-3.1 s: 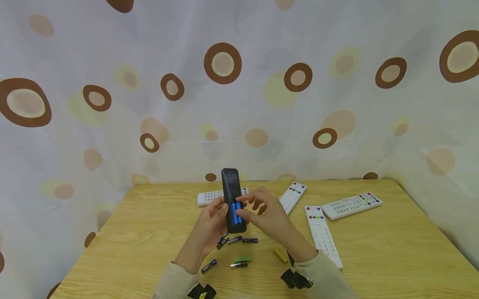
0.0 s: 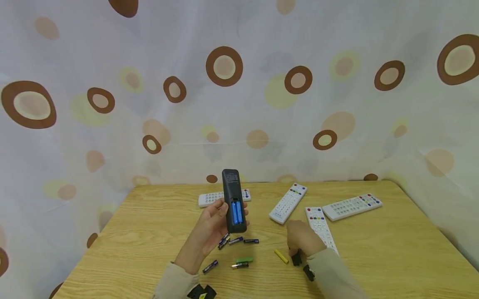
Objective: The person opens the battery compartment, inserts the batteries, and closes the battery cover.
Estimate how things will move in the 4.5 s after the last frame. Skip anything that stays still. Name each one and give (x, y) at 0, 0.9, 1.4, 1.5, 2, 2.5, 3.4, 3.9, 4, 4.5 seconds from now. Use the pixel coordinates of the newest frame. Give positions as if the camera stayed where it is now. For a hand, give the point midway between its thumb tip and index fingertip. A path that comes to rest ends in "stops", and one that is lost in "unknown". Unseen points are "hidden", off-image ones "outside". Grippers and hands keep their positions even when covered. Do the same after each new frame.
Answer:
black remote control: (234, 201) (235, 201) (236, 202) (237, 202) (238, 202) (240, 201) (247, 199) stops
black battery cover: (296, 258) (286, 240) (267, 222) (264, 213) (267, 192) (263, 193) (250, 209) stops
left hand: (239, 196) (240, 196) (240, 197) (241, 197) (242, 197) (244, 196) (251, 195) stops
right hand: (294, 242) (283, 228) (270, 209) (272, 203) (275, 197) (269, 185) (257, 195) (256, 197) stops

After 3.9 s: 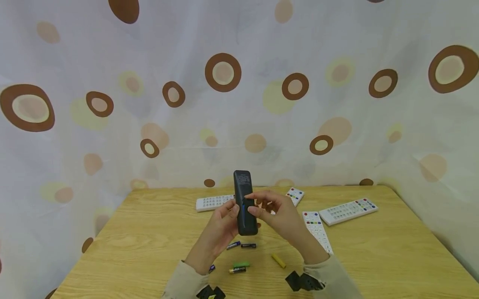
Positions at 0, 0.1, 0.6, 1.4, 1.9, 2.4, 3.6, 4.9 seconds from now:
black remote control: (245, 203) (245, 202) (248, 203) (253, 206) (257, 205) (250, 203) (207, 221) (192, 245)
left hand: (250, 199) (250, 200) (249, 200) (255, 204) (256, 206) (251, 201) (215, 215) (201, 237)
right hand: (254, 200) (254, 201) (253, 203) (263, 200) (261, 203) (256, 203) (245, 220) (230, 239)

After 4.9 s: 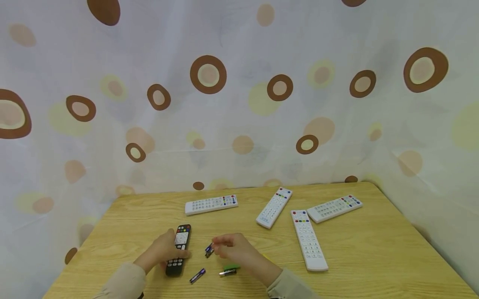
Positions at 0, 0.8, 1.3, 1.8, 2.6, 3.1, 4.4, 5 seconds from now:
white remote control: (212, 204) (212, 204) (212, 204) (212, 204) (214, 205) (212, 205) (221, 198) (220, 200)
left hand: (190, 241) (187, 233) (196, 212) (212, 200) (213, 207) (211, 206) (224, 203) (225, 204)
right hand: (219, 241) (223, 243) (229, 241) (237, 227) (239, 227) (240, 227) (244, 219) (244, 209)

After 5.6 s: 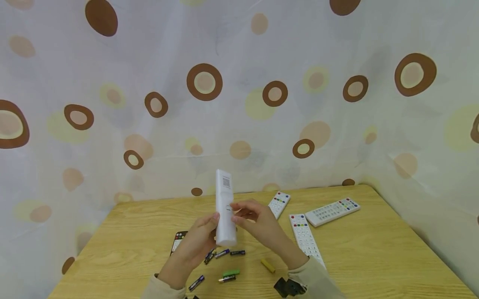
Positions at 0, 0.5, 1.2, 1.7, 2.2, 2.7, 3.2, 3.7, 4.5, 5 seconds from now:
white battery cover: (228, 223) (231, 223) (237, 218) (238, 213) (240, 215) (253, 217) (262, 223) (267, 237) hidden hidden
right hand: (238, 210) (238, 217) (243, 218) (241, 212) (243, 207) (254, 206) (268, 221) (275, 233) (275, 242) unknown

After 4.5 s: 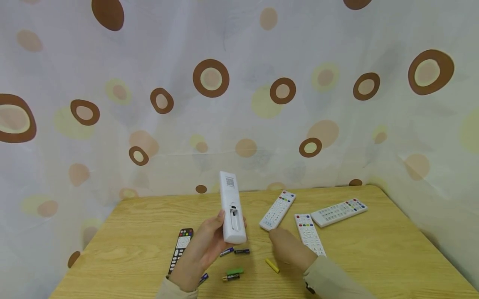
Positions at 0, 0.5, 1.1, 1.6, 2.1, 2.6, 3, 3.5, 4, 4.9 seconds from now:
yellow battery: (272, 266) (272, 266) (272, 266) (272, 266) (272, 266) (272, 266) (271, 263) (257, 245) (256, 238) (257, 223)

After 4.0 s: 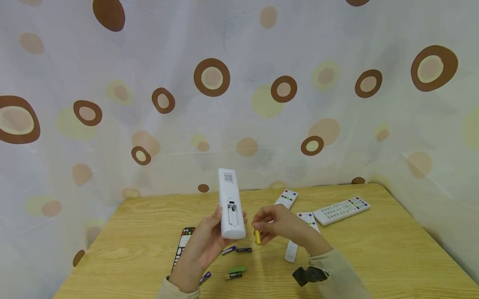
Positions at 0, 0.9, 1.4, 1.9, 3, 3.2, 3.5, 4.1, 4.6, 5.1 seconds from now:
yellow battery: (257, 237) (258, 221) (259, 219) (259, 215) (260, 207) (261, 207) (259, 204) (244, 207) (237, 213) (236, 214)
right hand: (258, 222) (262, 212) (262, 212) (260, 207) (262, 200) (262, 199) (261, 197) (252, 202) (245, 208) (243, 208)

